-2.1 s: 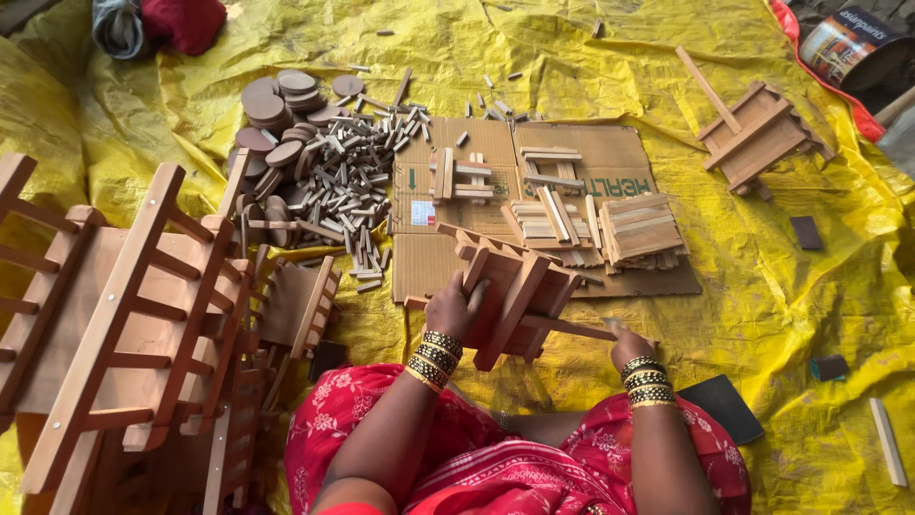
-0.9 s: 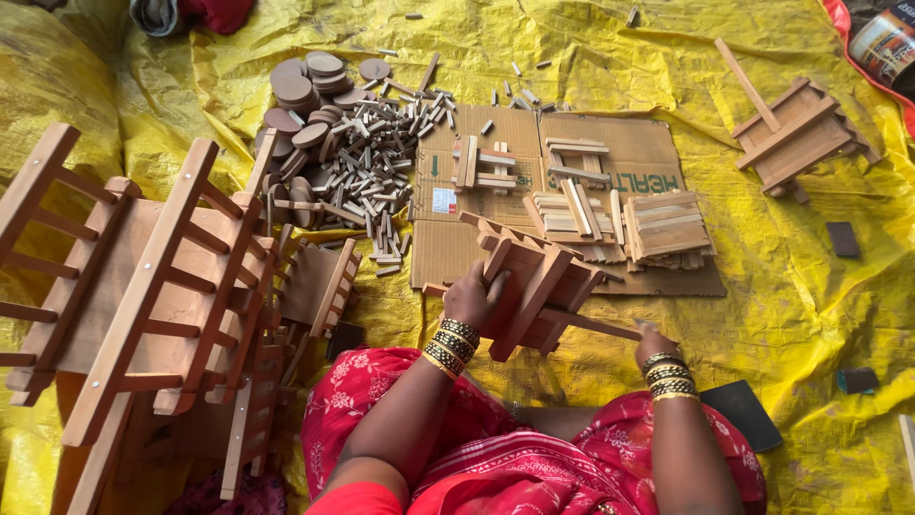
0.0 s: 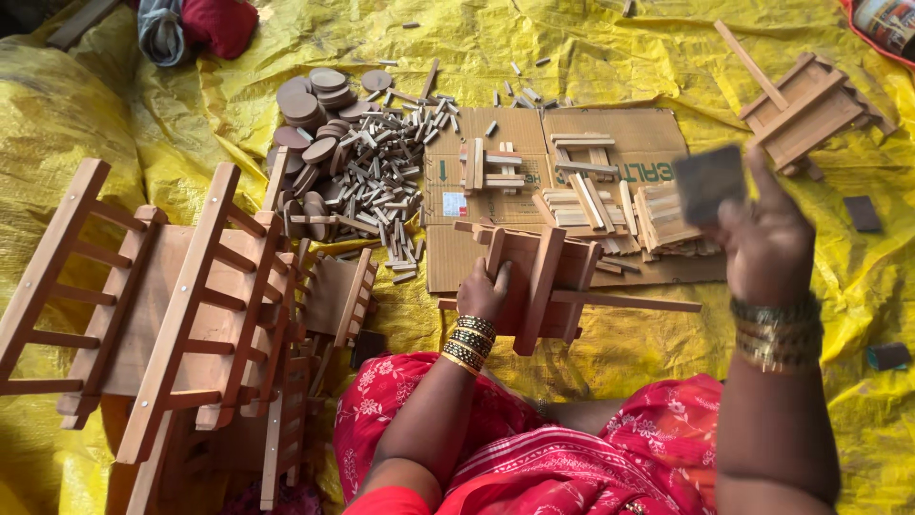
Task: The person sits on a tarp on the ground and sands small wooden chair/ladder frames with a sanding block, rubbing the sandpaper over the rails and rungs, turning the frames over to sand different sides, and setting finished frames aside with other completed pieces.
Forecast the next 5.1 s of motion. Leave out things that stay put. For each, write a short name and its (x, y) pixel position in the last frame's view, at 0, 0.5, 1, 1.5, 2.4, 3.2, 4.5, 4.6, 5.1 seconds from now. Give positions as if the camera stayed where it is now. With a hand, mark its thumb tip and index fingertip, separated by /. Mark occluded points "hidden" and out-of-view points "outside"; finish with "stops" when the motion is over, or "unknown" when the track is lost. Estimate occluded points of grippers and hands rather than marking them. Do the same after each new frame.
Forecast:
small wooden cart frame with long pole: (539, 285) (535, 283) (536, 286) (538, 290) (566, 324) (557, 321) stops
gray sandpaper piece: (711, 185) (682, 324) (666, 328) (666, 326) (659, 303) (642, 316) (644, 312) (655, 302) (631, 300)
left hand: (510, 265)/(490, 271) (501, 264)/(474, 261) (510, 284)/(488, 272) (517, 292)/(513, 275) (519, 287)/(528, 299) (509, 288)/(510, 289) (516, 283)/(492, 268) stops
right hand: (731, 214)/(752, 167) (686, 330)/(681, 315) (664, 328)/(660, 316) (663, 329)/(659, 316) (649, 320)/(646, 285) (631, 322)/(638, 307) (634, 303)/(639, 296) (657, 299)/(661, 292) (621, 312)/(632, 279)

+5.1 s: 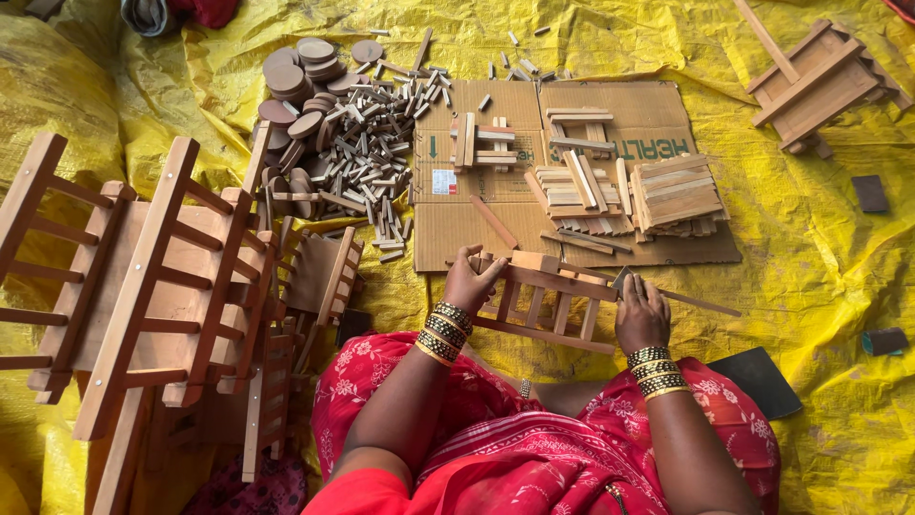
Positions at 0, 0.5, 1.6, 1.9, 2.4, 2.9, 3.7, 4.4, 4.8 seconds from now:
small wooden cart frame with long pole: (548, 298) (551, 298) (554, 301) (555, 297) (558, 299) (566, 300) (559, 296) (546, 300) (547, 298)
gray sandpaper piece: (625, 282) (641, 281) (672, 292) (630, 281) (655, 289) (677, 293) (695, 305) (630, 294) (658, 284)
left hand: (505, 262)/(482, 249) (510, 264)/(487, 247) (515, 266)/(489, 249) (515, 262)/(488, 248) (521, 267)/(494, 248) (529, 267)/(502, 247) (518, 256)/(489, 244) (502, 261)/(478, 251) (503, 259)/(479, 250)
right hand: (615, 294)/(626, 260) (629, 283)/(647, 264) (673, 302)/(688, 270) (636, 294)/(639, 258) (656, 303)/(662, 273) (666, 305)/(694, 275) (695, 292)/(695, 290) (634, 292)/(649, 259) (659, 284)/(657, 267)

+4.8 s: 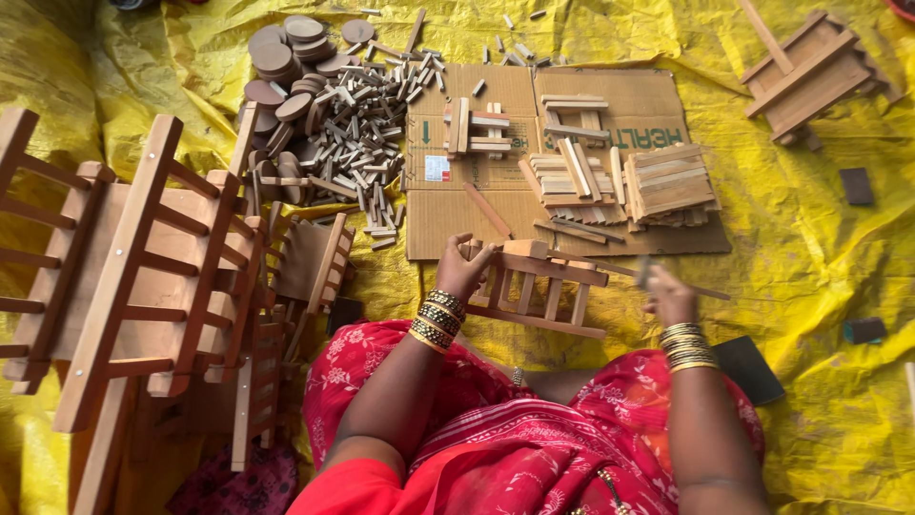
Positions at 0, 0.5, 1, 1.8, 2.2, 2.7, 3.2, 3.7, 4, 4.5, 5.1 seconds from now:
gray sandpaper piece: (648, 273) (671, 274) (661, 276) (630, 274) (674, 275) (679, 279) (667, 276) (647, 279) (650, 278) (685, 287) (686, 291)
right hand: (649, 273)/(648, 256) (676, 269)/(675, 254) (666, 270)/(659, 267) (629, 275)/(621, 270) (674, 271)/(691, 254) (686, 270)/(687, 257) (679, 270)/(672, 252) (651, 271)/(643, 256) (655, 270)/(646, 252) (684, 264)/(674, 250) (681, 272)/(667, 268)

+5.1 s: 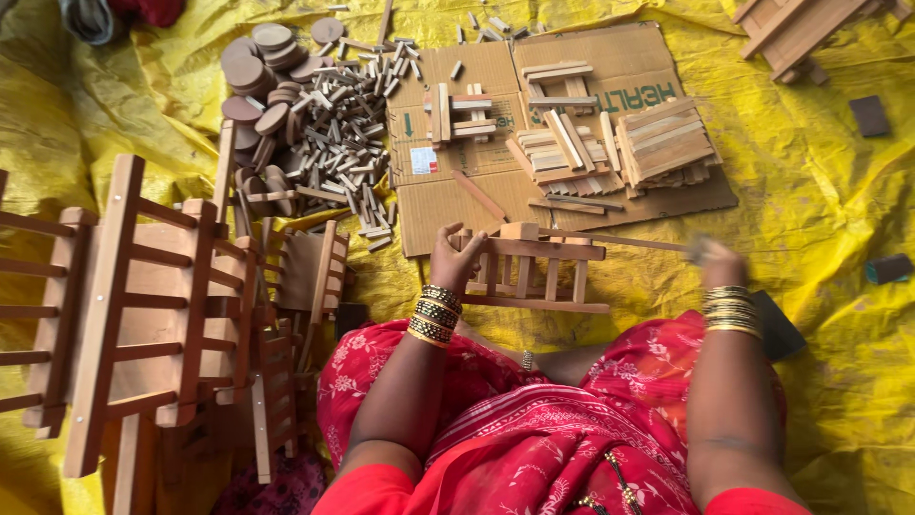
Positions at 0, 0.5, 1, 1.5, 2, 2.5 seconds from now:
small wooden cart frame with long pole: (535, 267) (533, 267) (533, 267) (532, 273) (519, 279) (533, 275)
gray sandpaper piece: (696, 250) (736, 256) (694, 249) (756, 254) (636, 272) (737, 239)
left hand: (484, 235)/(463, 226) (484, 234)/(463, 226) (484, 234)/(463, 224) (475, 237)/(459, 227) (463, 246)/(448, 235) (477, 245)/(459, 233)
right hand: (689, 232)/(674, 229) (717, 222)/(703, 216) (703, 238)/(694, 230) (775, 224)/(760, 231) (638, 253)/(627, 256) (735, 247)/(741, 254)

